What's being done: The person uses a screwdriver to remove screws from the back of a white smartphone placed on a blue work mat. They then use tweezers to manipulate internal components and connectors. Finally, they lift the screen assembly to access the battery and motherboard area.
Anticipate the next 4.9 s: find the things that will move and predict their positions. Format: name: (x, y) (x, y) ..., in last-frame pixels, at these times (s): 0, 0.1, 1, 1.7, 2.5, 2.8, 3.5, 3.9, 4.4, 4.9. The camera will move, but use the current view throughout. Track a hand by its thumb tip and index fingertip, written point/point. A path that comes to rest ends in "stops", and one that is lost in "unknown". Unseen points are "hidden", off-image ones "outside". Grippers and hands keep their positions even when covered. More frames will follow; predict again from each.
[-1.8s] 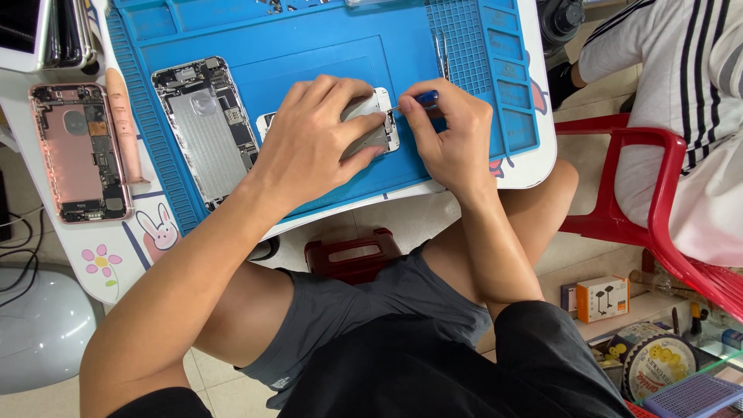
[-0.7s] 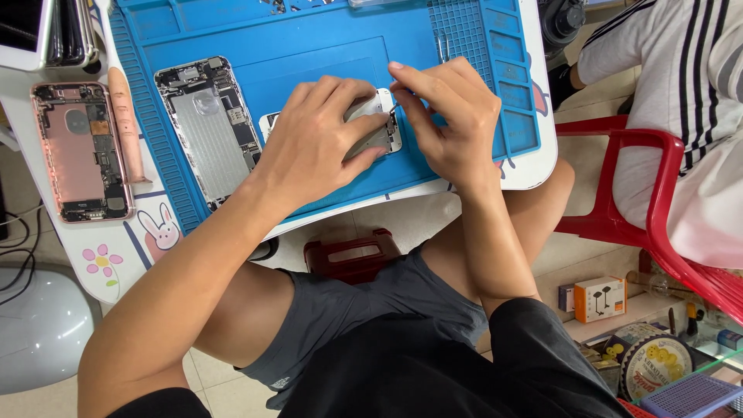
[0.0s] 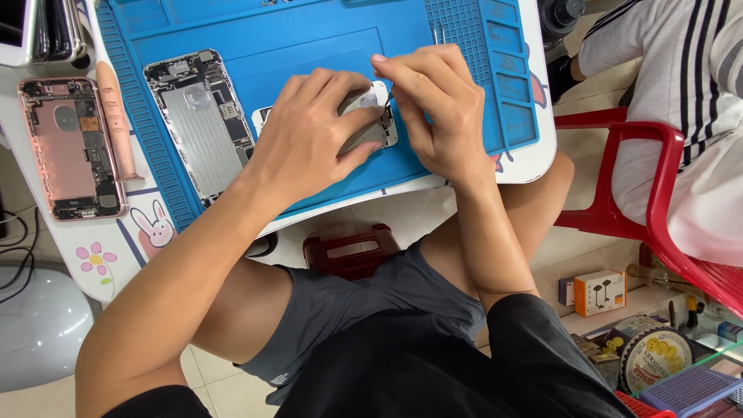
blue-handled precision screwdriver: (390, 91) hidden hidden (417, 77) (557, 44) (560, 43) (424, 89) (421, 93) (421, 94) (436, 88)
left hand: (379, 144)/(375, 115) (378, 144)/(376, 113) (377, 144)/(370, 105) (380, 144)/(377, 107) (377, 138)/(380, 108) (376, 137)/(378, 110) (368, 106)/(375, 101) (364, 106)/(375, 108) (362, 108)/(370, 109) (367, 113)/(373, 83)
right hand: (398, 78)/(375, 64) (393, 75)/(378, 68) (393, 80)/(378, 65) (403, 79)/(416, 38) (544, 33)/(537, 43) (547, 32)/(540, 43) (431, 83)/(413, 90) (425, 88)/(405, 92) (419, 89)/(402, 95) (431, 80)/(418, 88)

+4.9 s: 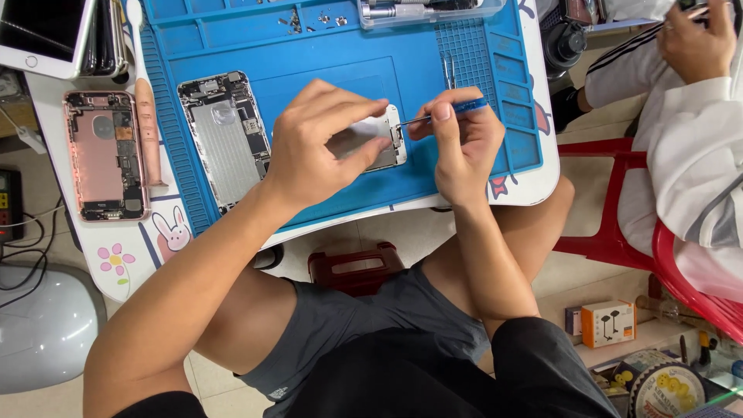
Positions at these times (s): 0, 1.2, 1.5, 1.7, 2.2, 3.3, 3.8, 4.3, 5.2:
blue-handled precision screwdriver: (447, 111) (426, 113) (424, 112) (426, 113) (415, 112) (401, 119) (400, 109) (402, 115) outside
left hand: (381, 132)/(388, 105) (387, 146)/(375, 134) (381, 144)/(376, 134) (380, 147)/(376, 135) (386, 148)/(375, 135) (384, 148)/(373, 136) (384, 148)/(376, 134) (384, 149)/(377, 134) (380, 143)/(384, 131)
right hand: (442, 104)/(430, 111) (407, 109)/(406, 115) (406, 106)/(405, 115) (405, 107)/(405, 118) (394, 111)/(392, 114) (403, 95)/(394, 89) (414, 99)/(389, 79) (405, 100)/(397, 96) outside

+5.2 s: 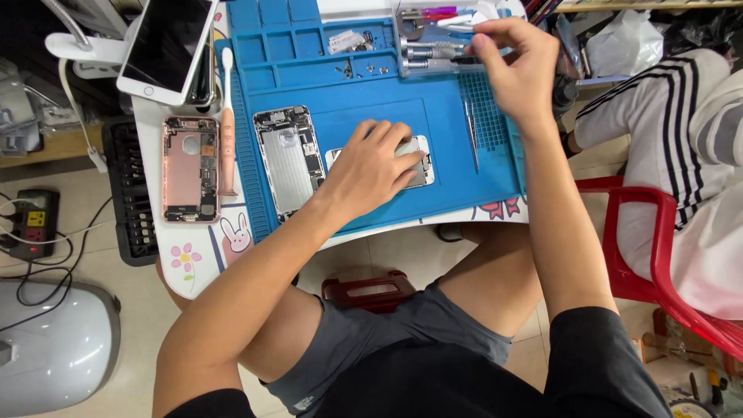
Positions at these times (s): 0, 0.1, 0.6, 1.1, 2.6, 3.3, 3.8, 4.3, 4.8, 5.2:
blue-handled precision screwdriver: (493, 42) (476, 33) (441, 36) (451, 43) stops
white phone screen assembly with metal backplate: (381, 165) (383, 167) (383, 166) (389, 167) (414, 154) (423, 148) stops
opened silver phone body: (290, 161) (290, 161) (290, 161) (290, 161) (290, 161) (300, 166) (308, 168) (341, 170) stops
black phone battery: hidden hidden outside hidden outside outside (415, 151) (356, 172) (334, 169) (335, 172)
left hand: (413, 168)/(417, 158) (414, 172)/(418, 160) (412, 171)/(415, 155) (408, 156)/(409, 143) (425, 181)/(437, 143) (324, 201)/(292, 178) (347, 216)/(325, 191) (364, 223)/(335, 189) (351, 224)/(326, 199) (350, 224)/(324, 190)
right hand: (477, 34)/(473, 31) (467, 27)/(461, 23) (465, 42)/(455, 33) (514, 101)/(509, 94) outside outside (453, 141)/(451, 126) (370, 199)/(368, 185) (349, 211)/(339, 194) (409, 165)/(404, 146)

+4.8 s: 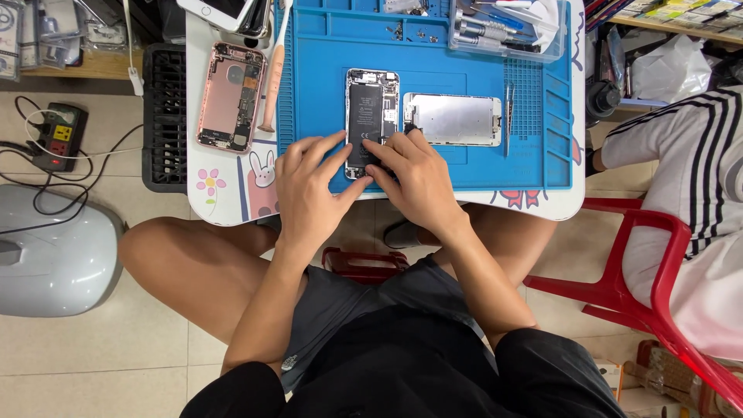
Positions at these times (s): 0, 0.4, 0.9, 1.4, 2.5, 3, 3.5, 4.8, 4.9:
white phone screen assembly with metal backplate: (453, 120) (453, 120) (454, 126) (463, 126) (477, 59) (422, 27) (432, 38) (445, 29) (445, 32)
opened silver phone body: (371, 123) (371, 123) (377, 124) (377, 123) (415, 132) stops
black phone battery: (365, 122) (363, 125) (368, 127) (366, 126) (406, 135) stops
left hand: (371, 178)/(351, 149) (370, 177)/(352, 138) (373, 184)/(359, 91) (362, 184)/(376, 87) (464, 86)/(455, 78) (431, 32)/(424, 42) (429, 47)/(414, 55) (429, 55)/(420, 65) (429, 57)/(419, 66)
right hand: (372, 163)/(366, 145) (439, 128)/(438, 107) (464, 150)/(484, 112) (470, 163)/(501, 109) (489, 35)/(525, 55) (444, 67)/(449, 62) (443, 78)/(442, 83) (436, 92)/(432, 90) (434, 93)/(432, 91)

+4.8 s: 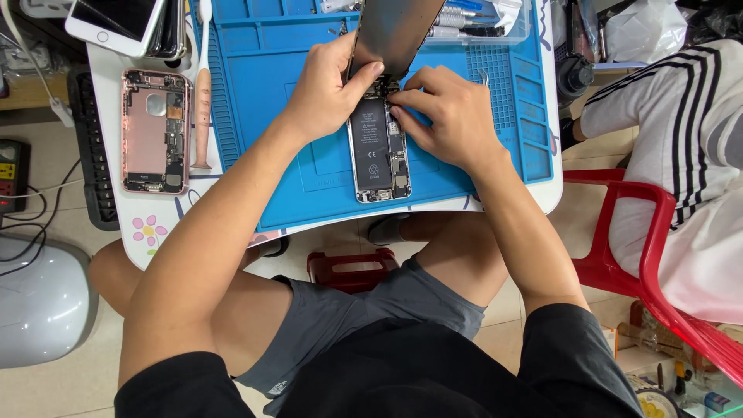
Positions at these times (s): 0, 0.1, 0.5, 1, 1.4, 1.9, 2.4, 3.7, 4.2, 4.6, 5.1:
white phone screen assembly with metal backplate: (395, 29) (396, 32) (396, 33) (395, 34) (393, 38) (398, 48) (391, 57) (393, 51) (390, 47) (384, 42) (383, 37)

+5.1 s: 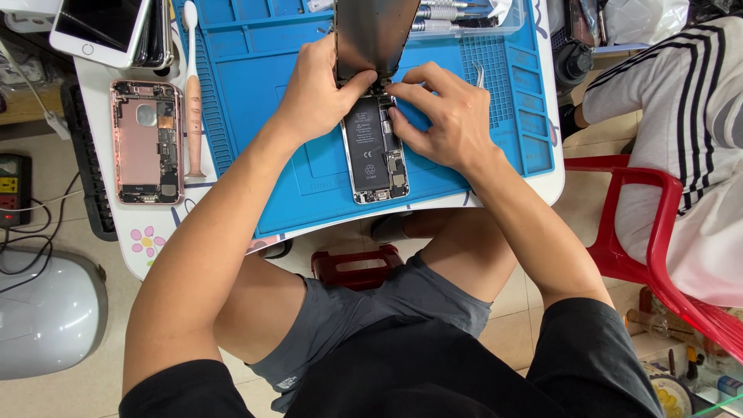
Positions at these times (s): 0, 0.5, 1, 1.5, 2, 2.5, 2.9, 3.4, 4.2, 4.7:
white phone screen assembly with metal backplate: (374, 34) (380, 43) stops
left hand: (373, 73)/(363, 70) (371, 76)/(363, 76) (378, 89)/(378, 52) (386, 86)/(371, 37) (383, 84)/(370, 42) (382, 84)/(367, 32) (380, 83)/(368, 38) (382, 85)/(364, 41) (381, 83)/(365, 26) (383, 82)/(367, 31)

